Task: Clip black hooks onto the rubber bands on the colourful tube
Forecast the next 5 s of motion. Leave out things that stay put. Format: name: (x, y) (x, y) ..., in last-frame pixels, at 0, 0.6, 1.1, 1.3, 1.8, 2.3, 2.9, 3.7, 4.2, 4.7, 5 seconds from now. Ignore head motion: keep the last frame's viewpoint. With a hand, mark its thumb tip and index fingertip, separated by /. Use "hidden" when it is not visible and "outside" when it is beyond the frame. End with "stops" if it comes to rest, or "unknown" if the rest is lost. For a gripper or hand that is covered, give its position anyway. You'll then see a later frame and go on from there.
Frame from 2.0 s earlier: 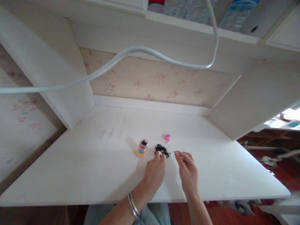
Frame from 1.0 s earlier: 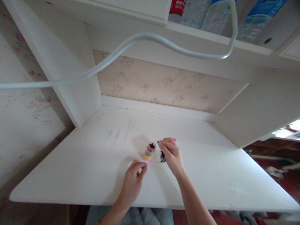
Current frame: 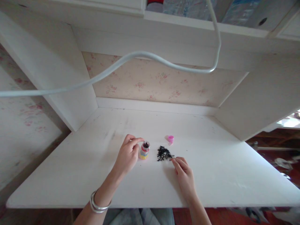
small black band: (172, 156) (172, 156) (172, 157) (171, 158) (171, 157) (171, 157) (150, 146) hidden hidden hidden hidden
left hand: (137, 143)/(144, 141) (138, 147)/(146, 146) (139, 147)/(147, 146) (137, 146)/(146, 146) (131, 148)/(140, 144) (131, 168)/(136, 166) (129, 168)/(134, 168) (134, 170)/(138, 168) (157, 163)/(158, 164) (156, 161)/(157, 162) (157, 163)/(158, 163)
right hand: (173, 160)/(171, 164) (173, 160)/(169, 162) (173, 162)/(172, 155) (173, 162)/(171, 158) (173, 161)/(171, 161) (171, 162)/(169, 162) (155, 149)/(153, 149) (171, 158)/(170, 153) (175, 158)/(172, 159) (179, 157)/(176, 160) (180, 158)/(177, 159)

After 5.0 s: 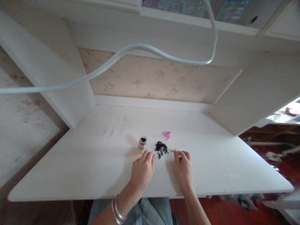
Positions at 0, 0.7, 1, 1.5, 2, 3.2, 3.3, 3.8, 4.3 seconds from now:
small black band: (157, 152) (142, 139) hidden hidden hidden hidden hidden hidden hidden
small black band: (172, 151) (172, 150) (172, 150) (153, 143) (142, 139) hidden hidden hidden hidden
left hand: (154, 156)/(155, 157) (140, 141)/(142, 139) (137, 143)/(141, 139) (136, 159)/(137, 158) (135, 161)/(137, 161) stops
right hand: (176, 151)/(174, 153) (176, 151)/(174, 152) (176, 151)/(175, 152) (158, 143)/(156, 143) (145, 138)/(143, 139) (149, 139)/(141, 141) (149, 138)/(140, 140) (147, 143)/(141, 143) (150, 141)/(141, 139)

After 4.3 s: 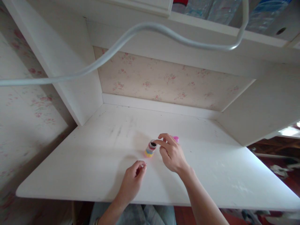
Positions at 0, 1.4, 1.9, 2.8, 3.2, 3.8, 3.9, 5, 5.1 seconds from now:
small black band: hidden hidden (166, 158) (167, 156) (155, 141) hidden hidden hidden hidden
small black band: hidden hidden (171, 160) (175, 159) (174, 158) (178, 156) (174, 156) (152, 143) (152, 143)
left hand: (146, 166)/(147, 167) (165, 162)/(165, 163) (164, 159)/(165, 162) (164, 161)/(165, 161) (153, 145)/(152, 144) (139, 157)/(140, 156) (136, 160)/(138, 160) (137, 164)/(139, 162) (137, 165)/(139, 163)
right hand: (163, 146)/(153, 143) (172, 165)/(168, 159) (174, 163)/(169, 161) (177, 161)/(173, 161) (177, 162)/(172, 161) (179, 160)/(176, 159) (176, 158)/(174, 157) (160, 144)/(156, 141) (164, 145)/(160, 143)

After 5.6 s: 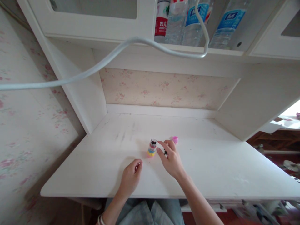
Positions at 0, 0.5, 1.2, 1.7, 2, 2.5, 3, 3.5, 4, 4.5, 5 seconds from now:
left hand: (142, 163)/(144, 163) (142, 163)/(144, 163) (142, 163)/(145, 166) (143, 163)/(145, 166) (143, 163)/(145, 165) (143, 163)/(145, 164) (143, 164)/(145, 167) (143, 164)/(145, 166) (153, 166)/(155, 167) (169, 157)/(169, 158) (168, 156)/(169, 158)
right hand: (159, 148)/(157, 142) (150, 145)/(151, 145) (154, 146)/(152, 142) (152, 145)/(151, 136) (153, 145)/(151, 139) (153, 145)/(150, 141) (153, 145)/(150, 145) (153, 146)/(152, 143) (179, 148)/(176, 148) (176, 160)/(173, 158) (180, 157)/(176, 158)

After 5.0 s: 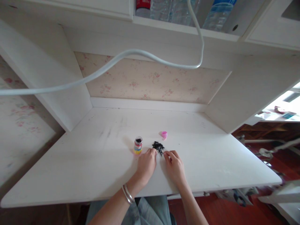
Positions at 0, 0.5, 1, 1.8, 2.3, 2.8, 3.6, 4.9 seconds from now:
small black band: (156, 150) (156, 154) (159, 155) (138, 140) hidden hidden hidden hidden
small black band: (163, 153) (165, 153) (165, 153) (165, 153) (151, 143) (138, 138) hidden hidden
small black band: hidden (158, 165) (158, 165) (158, 165) (158, 165) hidden hidden (139, 137)
left hand: (155, 153)/(156, 154) (153, 151)/(155, 153) (155, 154)/(156, 156) (136, 139)/(137, 139) (136, 162)/(138, 165) (137, 166)/(140, 171) (145, 169)/(150, 167) (136, 140)/(136, 140)
right hand: (167, 154)/(163, 154) (168, 152)/(166, 153) (169, 153)/(166, 153) (168, 152)/(166, 153) (153, 144)/(151, 145) (141, 138)/(139, 141) (136, 142)/(136, 142) (169, 152)/(167, 154)

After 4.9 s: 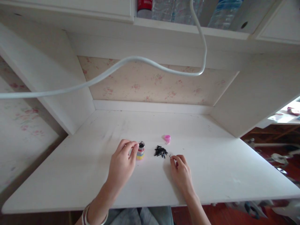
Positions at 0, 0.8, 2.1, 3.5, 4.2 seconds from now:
small black band: (170, 157) (170, 159) (138, 143) hidden hidden
left hand: (137, 146)/(138, 145) (132, 147)/(135, 146) (131, 167)/(134, 169) (130, 170)/(135, 172) (152, 163)/(155, 158)
right hand: (172, 158)/(170, 159) (173, 157)/(171, 159) (146, 151)/(140, 148) (148, 148)/(146, 145) (168, 156)/(164, 156)

